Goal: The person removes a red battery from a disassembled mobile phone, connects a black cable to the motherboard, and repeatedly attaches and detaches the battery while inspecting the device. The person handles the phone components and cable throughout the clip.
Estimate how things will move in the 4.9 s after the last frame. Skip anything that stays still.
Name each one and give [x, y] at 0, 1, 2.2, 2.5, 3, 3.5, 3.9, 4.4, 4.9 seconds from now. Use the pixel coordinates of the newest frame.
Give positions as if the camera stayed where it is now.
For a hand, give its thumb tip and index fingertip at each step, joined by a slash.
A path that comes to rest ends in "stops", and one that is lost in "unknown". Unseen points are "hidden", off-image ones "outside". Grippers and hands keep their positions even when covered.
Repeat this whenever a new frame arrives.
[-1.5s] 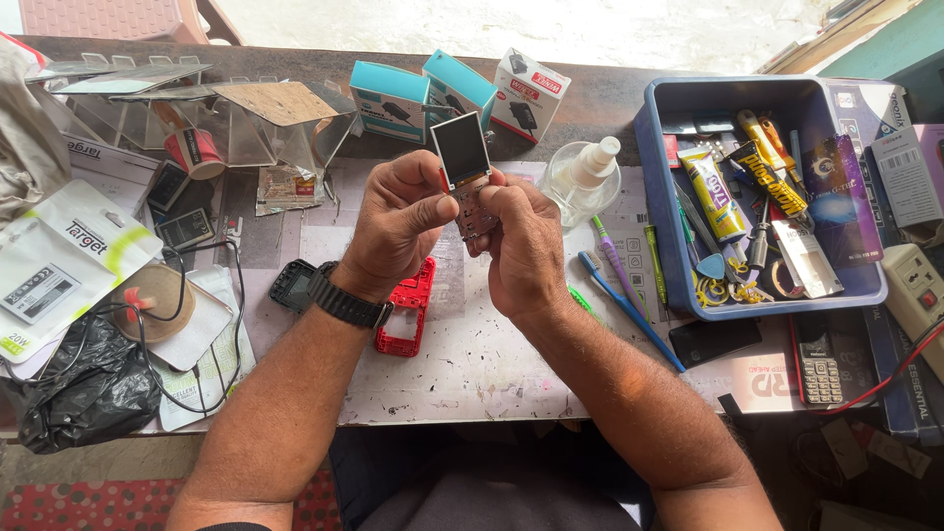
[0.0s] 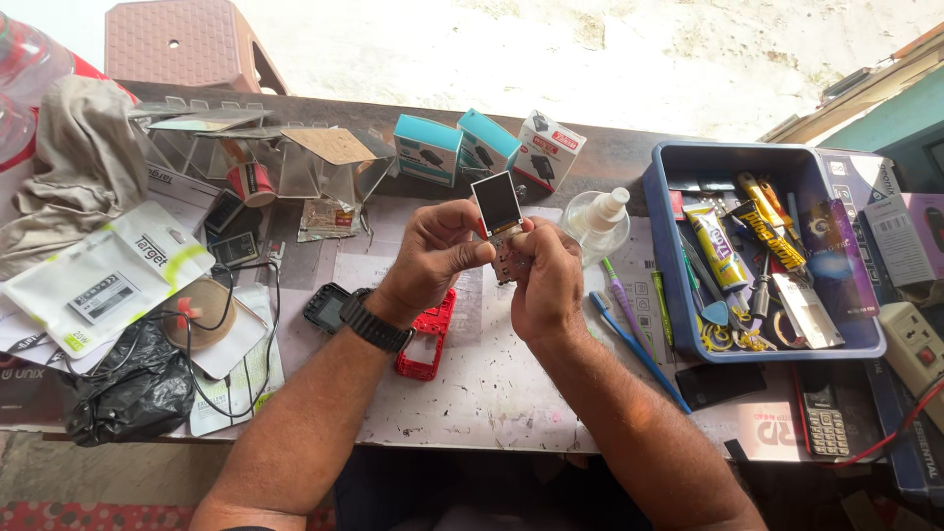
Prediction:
phone motherboard with screen: [503, 226] [500, 226] [476, 216] [479, 218] [482, 221] [486, 221] stops
left hand: [489, 254]/[493, 239] [484, 252]/[487, 239] [455, 240]/[459, 226] [459, 244]/[463, 231] [461, 247]/[464, 229] [464, 246]/[466, 230] [458, 233]/[470, 231] [451, 219]/[470, 231] [454, 226]/[471, 234]
right hand: [522, 238]/[520, 247] [521, 236]/[515, 238] [503, 247]/[477, 231] [505, 246]/[481, 238] [507, 250]/[490, 239] [507, 249]/[492, 243] stops

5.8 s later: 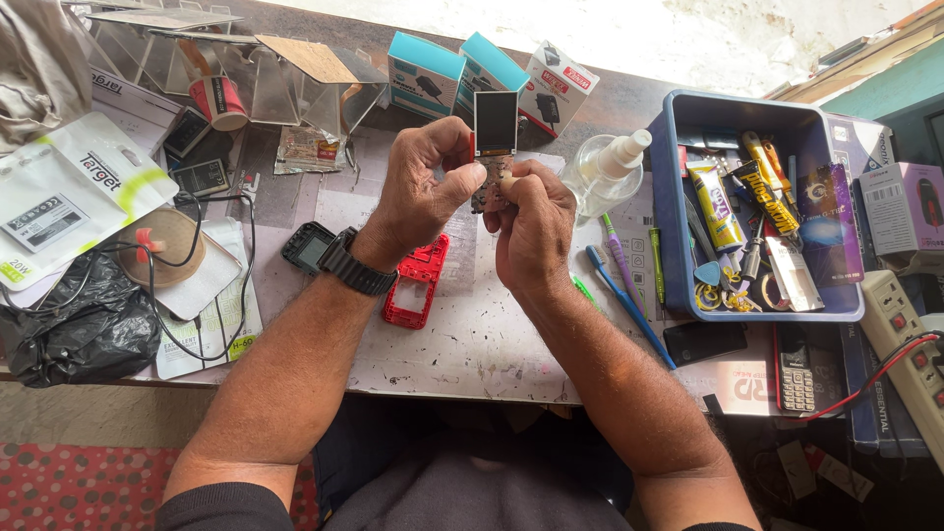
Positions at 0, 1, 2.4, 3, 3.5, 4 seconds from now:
phone motherboard with screen: [494, 150] [491, 152] [487, 151] [483, 141] [473, 127] [455, 119]
left hand: [476, 174]/[478, 172] [475, 169]/[468, 179] [472, 169]/[475, 174] [481, 153]/[457, 132] [478, 148]/[461, 138] [455, 122]/[452, 127]
right hand: [511, 185]/[502, 186] [508, 183]/[499, 182] [499, 186]/[490, 186] [483, 167]/[483, 164] [480, 178]/[474, 146] [492, 171]/[500, 131]

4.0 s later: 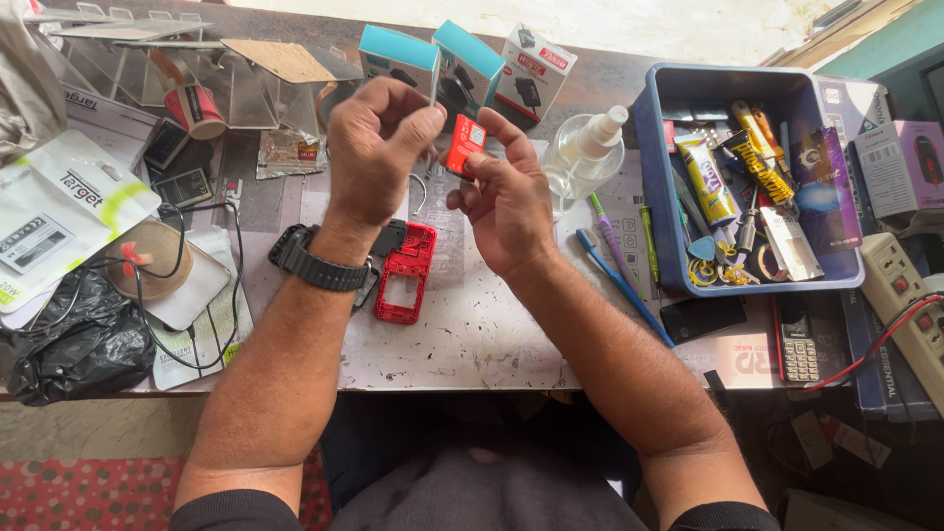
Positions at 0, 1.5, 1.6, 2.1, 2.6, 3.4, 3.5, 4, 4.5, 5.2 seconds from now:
phone motherboard with screen: [434, 106] [377, 89] [378, 91] [414, 111] [437, 127] [433, 126] [430, 125] [425, 150] [420, 161] [413, 163]
red phone battery: [466, 146] [457, 273] [469, 284] stops
left hand: [433, 109]/[431, 114] [345, 82]/[381, 68] [346, 81]/[382, 66] [385, 105]/[415, 89] [411, 121]/[435, 117] [409, 122]/[428, 116] [406, 121]/[428, 115] [411, 147]/[422, 133] [410, 171]/[422, 143] [397, 176]/[417, 132]
right hand: [476, 157]/[482, 116] [479, 272]/[461, 271] [483, 298]/[460, 281] [416, 233]/[420, 220] [419, 228]/[420, 219] [416, 234]/[425, 229] [416, 234]/[425, 229] [454, 233]/[474, 221] [454, 238]/[459, 203] [436, 254]/[446, 239]

